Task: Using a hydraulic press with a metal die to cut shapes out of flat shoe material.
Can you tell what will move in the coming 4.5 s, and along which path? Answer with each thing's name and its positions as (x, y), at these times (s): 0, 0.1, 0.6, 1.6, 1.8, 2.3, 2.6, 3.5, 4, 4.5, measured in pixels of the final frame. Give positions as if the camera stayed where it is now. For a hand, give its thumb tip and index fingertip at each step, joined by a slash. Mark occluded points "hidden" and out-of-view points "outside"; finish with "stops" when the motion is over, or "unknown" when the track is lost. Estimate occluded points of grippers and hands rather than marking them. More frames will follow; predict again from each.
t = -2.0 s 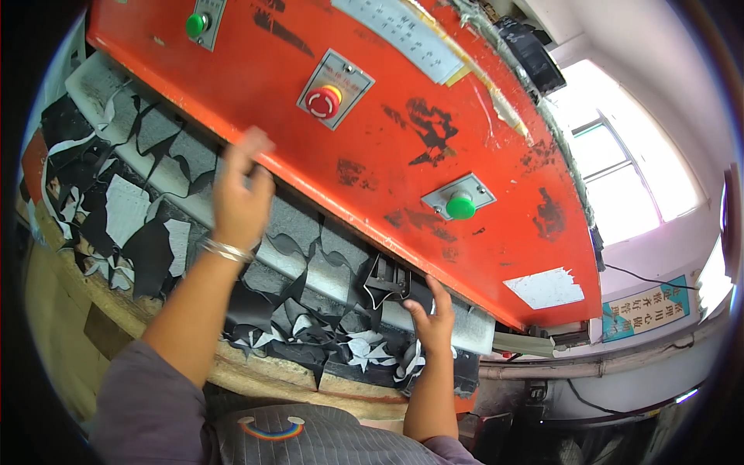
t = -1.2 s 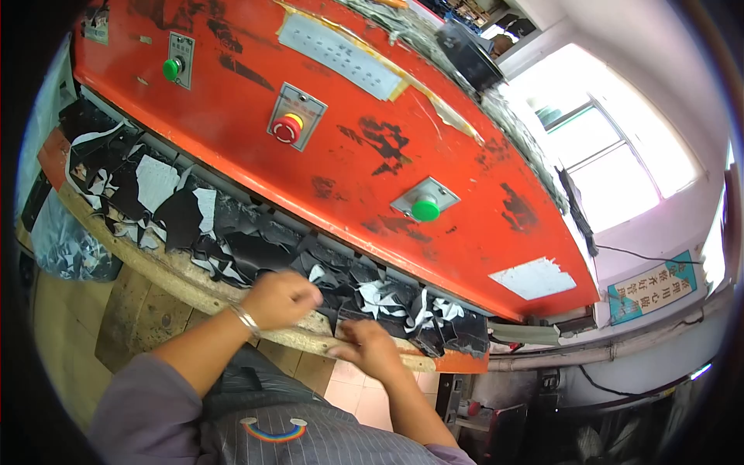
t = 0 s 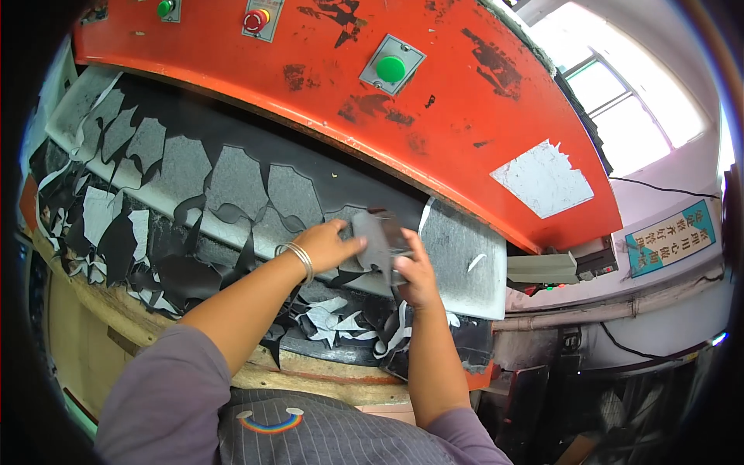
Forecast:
metal cutting die: (391, 242) (411, 249) (360, 295) (402, 250) (397, 244) stops
cut shoe piece, black with grey backing: (370, 238) (387, 248) (347, 289) (339, 340) (327, 339) stops
left hand: (358, 241)/(344, 231) (362, 260)/(345, 243) (371, 278)/(359, 264) (329, 335)/(326, 312) (351, 283)/(354, 245) (362, 266)/(361, 223) (361, 266)/(362, 222) (360, 262)/(357, 216) (364, 252)/(363, 211) (358, 250)/(360, 205)
right hand: (386, 266)/(388, 234) (412, 273)/(412, 240) (367, 324)/(364, 270) (397, 295)/(391, 255) (401, 288)/(392, 252) (399, 289)/(429, 249) (406, 281)/(428, 235) (411, 285)/(422, 257) (418, 277)/(421, 261) (404, 291)/(432, 240)

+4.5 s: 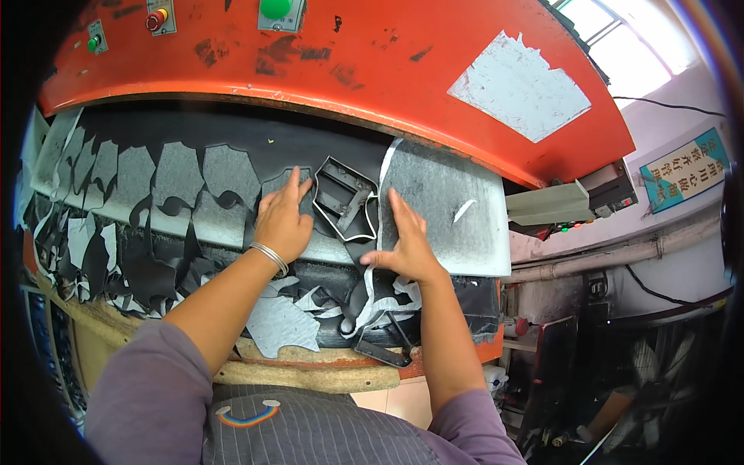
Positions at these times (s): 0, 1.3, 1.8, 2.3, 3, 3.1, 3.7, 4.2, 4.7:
metal cutting die: (345, 199) (356, 196) (352, 196) (313, 222) (313, 222) (313, 222) (313, 222) (342, 198) (410, 236)
cut shoe piece, black with grey backing: (282, 325) (282, 325) (282, 325) (282, 325) (282, 325) (282, 325) (281, 308) (296, 274) (311, 226)
sliding press table with wooden edge: (232, 262) (232, 262) (232, 262) (232, 262) (232, 262) (210, 263) (219, 240) (221, 249) (221, 249)
left hand: (300, 217)/(293, 166) (302, 216)/(300, 164) (301, 218)/(302, 169) (242, 219)/(244, 180) (72, 188)/(63, 177) (141, 276)/(137, 266) (271, 345)/(277, 310) (280, 282)/(296, 267) (325, 262)/(322, 226)
right hand: (362, 259)/(391, 192) (378, 247)/(394, 175) (377, 250)/(385, 184) (363, 265)/(389, 206) (201, 325)/(227, 299) (226, 389)/(238, 349) (253, 388)/(251, 361) (327, 236)/(345, 216) (395, 259)/(398, 236)

